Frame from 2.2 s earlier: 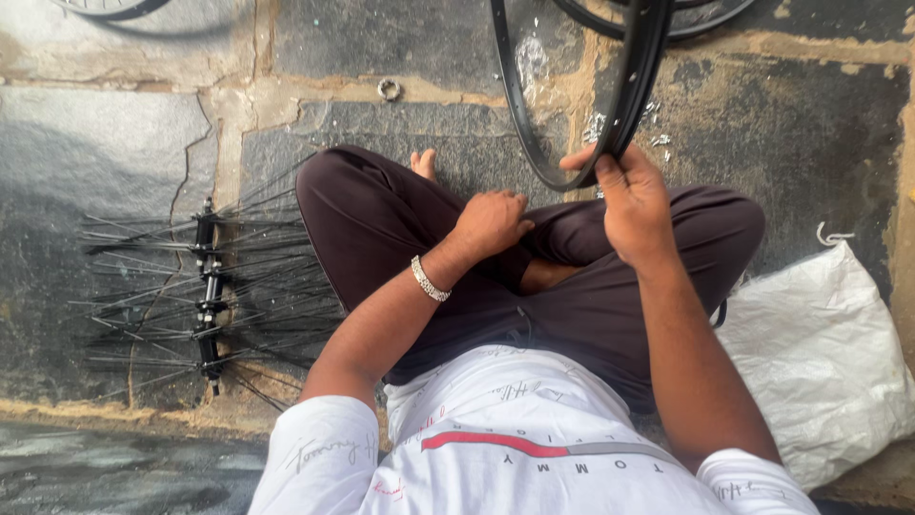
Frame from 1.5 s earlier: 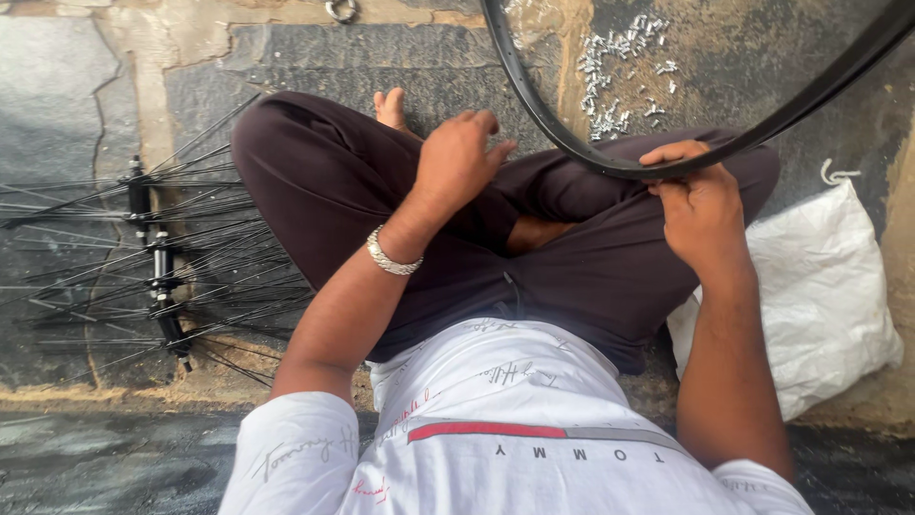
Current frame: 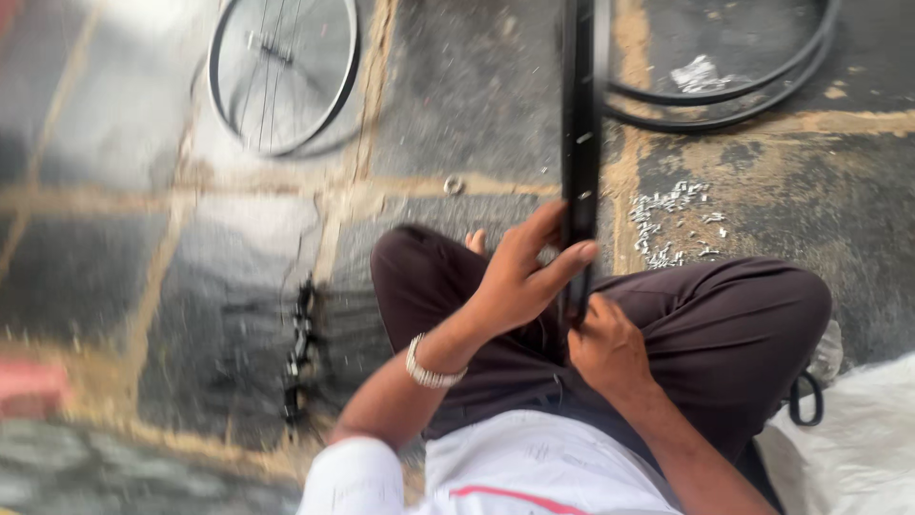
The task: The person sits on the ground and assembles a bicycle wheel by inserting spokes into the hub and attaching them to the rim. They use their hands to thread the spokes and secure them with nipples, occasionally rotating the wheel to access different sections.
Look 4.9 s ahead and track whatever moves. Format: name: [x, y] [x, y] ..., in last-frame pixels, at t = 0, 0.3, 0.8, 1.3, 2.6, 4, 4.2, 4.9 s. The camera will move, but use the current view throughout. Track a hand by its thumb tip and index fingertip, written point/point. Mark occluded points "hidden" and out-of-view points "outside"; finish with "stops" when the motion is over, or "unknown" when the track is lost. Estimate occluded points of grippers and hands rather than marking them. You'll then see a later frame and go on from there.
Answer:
black bicycle rim: [580, 143] [481, 190] [436, 243] hidden [613, 106] stops
black hub with spokes: [303, 308] [303, 308] [303, 308] [274, 266] [287, 270] [588, 168] [585, 180] [594, 193]
left hand: [598, 252]/[592, 215] [632, 277]/[627, 217] [447, 265]/[433, 244] [298, 283]/[300, 279] [287, 269]/[280, 277] [580, 101]/[556, 130] [587, 123]/[562, 150] [543, 135]/[556, 159]
right hand: [573, 327]/[574, 314] [582, 316]/[602, 291] [694, 264]/[685, 276] unknown

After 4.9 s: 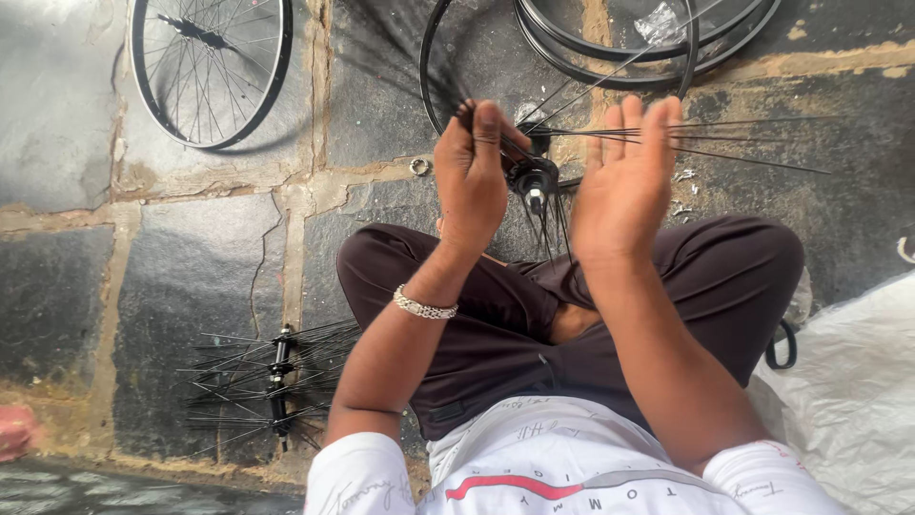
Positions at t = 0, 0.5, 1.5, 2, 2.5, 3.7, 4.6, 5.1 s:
black hub with spokes: [533, 162] [515, 202] [532, 212] [537, 222] [534, 229] [560, 230] [597, 209] [610, 213]
left hand: [490, 108]/[511, 132] [461, 133]/[495, 145] [453, 140]/[495, 188] [433, 152]/[474, 202] [423, 153]/[461, 206] [504, 147]/[556, 148] [567, 135]/[608, 96] [621, 133]/[623, 123]
right hand: [666, 118]/[661, 96] [481, 120]/[469, 80] [554, 105]/[539, 80] [621, 210]/[605, 209] [588, 270]/[580, 258] [588, 176]/[562, 135] [604, 182]/[606, 176] [623, 174]/[620, 160]

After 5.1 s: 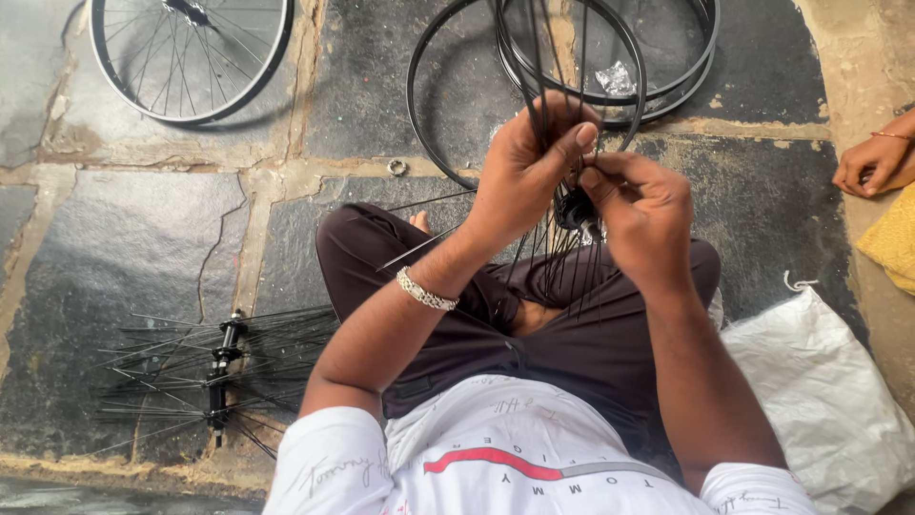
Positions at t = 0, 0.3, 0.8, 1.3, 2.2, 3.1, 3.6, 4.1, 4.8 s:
black hub with spokes: [575, 205] [573, 212] [562, 217] [556, 215] [536, 224] [551, 209] [533, 215] [549, 224] [549, 229]
left hand: [588, 132]/[590, 127] [595, 138]/[577, 132] [598, 137]/[580, 138] [595, 126]/[583, 131] [565, 102]/[597, 77] [567, 91]/[595, 93] [573, 109]/[600, 107] [574, 116]/[603, 111] [556, 116]/[581, 106]
right hand: [587, 172]/[585, 161] [601, 172]/[594, 162] [591, 180]/[591, 171] [579, 188]/[584, 177] [551, 204]/[548, 201] [614, 199]/[608, 198] [601, 236]/[592, 255] [569, 197]/[575, 196] [587, 194]/[588, 195]

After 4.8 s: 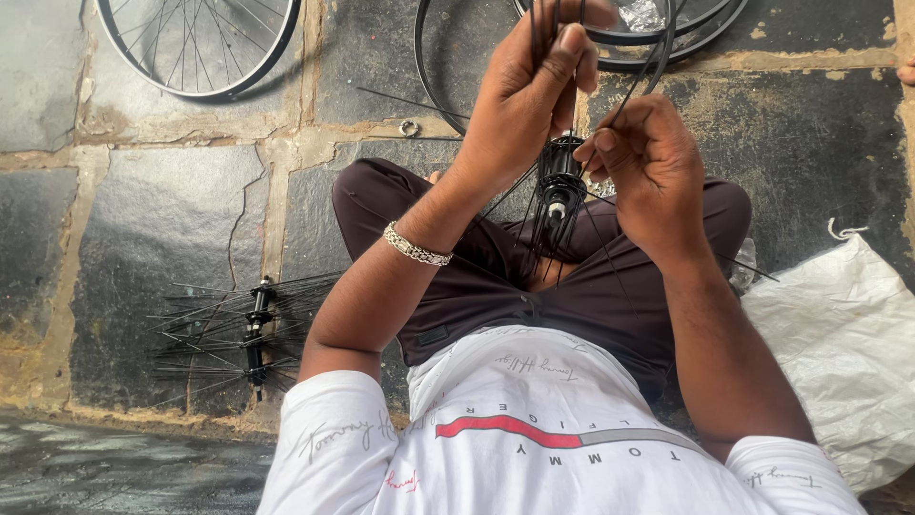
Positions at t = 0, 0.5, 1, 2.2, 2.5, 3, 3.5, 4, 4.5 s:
black hub with spokes: [560, 175] [569, 171] [571, 172] [578, 170] [578, 170] [574, 184] stops
left hand: [565, 37]/[596, 22] [524, 47]/[524, 9] [494, 64]/[451, 11] [526, 130]/[487, 53] [542, 138]/[498, 61] [557, 151]/[548, 90] [557, 151]/[547, 94] [552, 138]/[545, 90] [553, 124]/[540, 97]
right hand: [603, 131]/[606, 132] [607, 127]/[612, 131] [609, 126]/[613, 132] [611, 122]/[615, 132] [610, 123]/[616, 132] [574, 136]/[565, 132] [569, 154]/[569, 137] [563, 152]/[563, 141] [556, 152]/[566, 153]

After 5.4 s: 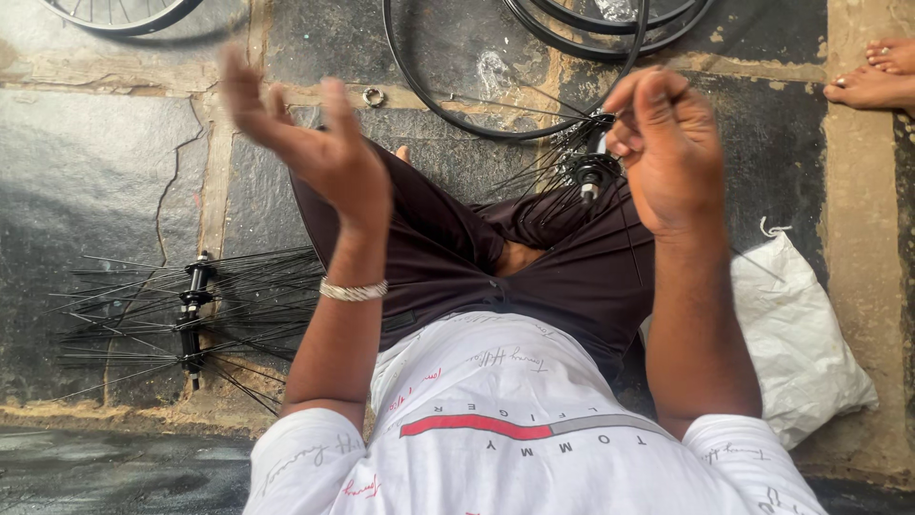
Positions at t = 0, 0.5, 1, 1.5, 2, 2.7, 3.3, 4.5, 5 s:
black bicycle rim: [515, 31] [515, 31] [515, 31] [515, 31] [515, 31] [515, 31] [534, 45] outside outside
black hub with spokes: [596, 157] [578, 164] [565, 157] [556, 153] [560, 159] [494, 63] [472, 26] [505, 93] [490, 58]
left hand: [345, 78]/[262, 58] [580, 156]/[581, 143] [568, 148]/[580, 140] [557, 141]/[566, 145] [568, 147]/[570, 147] [479, 26]/[487, 39] [434, 15]/[442, 35] [523, 1]/[540, 10] outside
right hand: [658, 81]/[628, 113] [611, 99]/[586, 137] [584, 109]/[572, 123] [589, 116]/[592, 93] [582, 111]/[583, 109] [614, 42]/[620, 23] [642, 89]/[657, 90] [664, 73]/[675, 96] [592, 112]/[611, 119]

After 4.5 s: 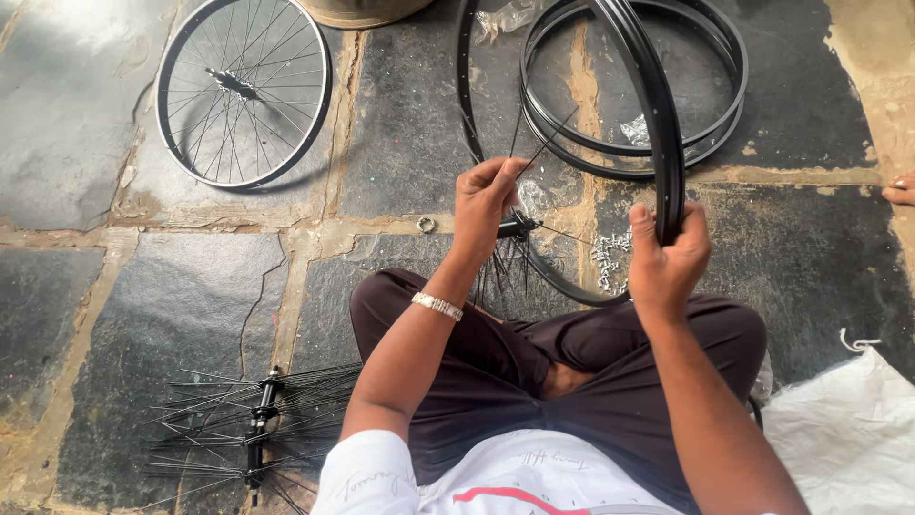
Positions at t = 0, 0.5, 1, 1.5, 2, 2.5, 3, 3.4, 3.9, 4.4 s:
black bicycle rim: [572, 129] [541, 133] [542, 142] [540, 143] [538, 154] [531, 157] [533, 159] [535, 154] [482, 204] [454, 184]
black hub with spokes: [508, 227] [496, 201] [508, 196] [522, 192] [516, 186] [506, 171] [509, 174] [513, 180] [519, 182] [546, 175]
left hand: [514, 163]/[530, 166] [501, 127]/[514, 149] [509, 121]/[523, 143] [510, 122]/[527, 142] [515, 127]/[529, 136] [516, 125]/[525, 124] [519, 127]/[528, 126] [507, 121]/[531, 124] [480, 153]/[508, 152] [468, 190]/[503, 187]
right hand: [637, 207]/[654, 223] [576, 242]/[596, 246] [561, 258]/[586, 259] [563, 263]/[588, 262] [565, 267]/[589, 267] [566, 267]/[589, 269] [569, 267]/[592, 267] [566, 265]/[589, 262] [668, 250]/[678, 242] [642, 254]/[645, 246]

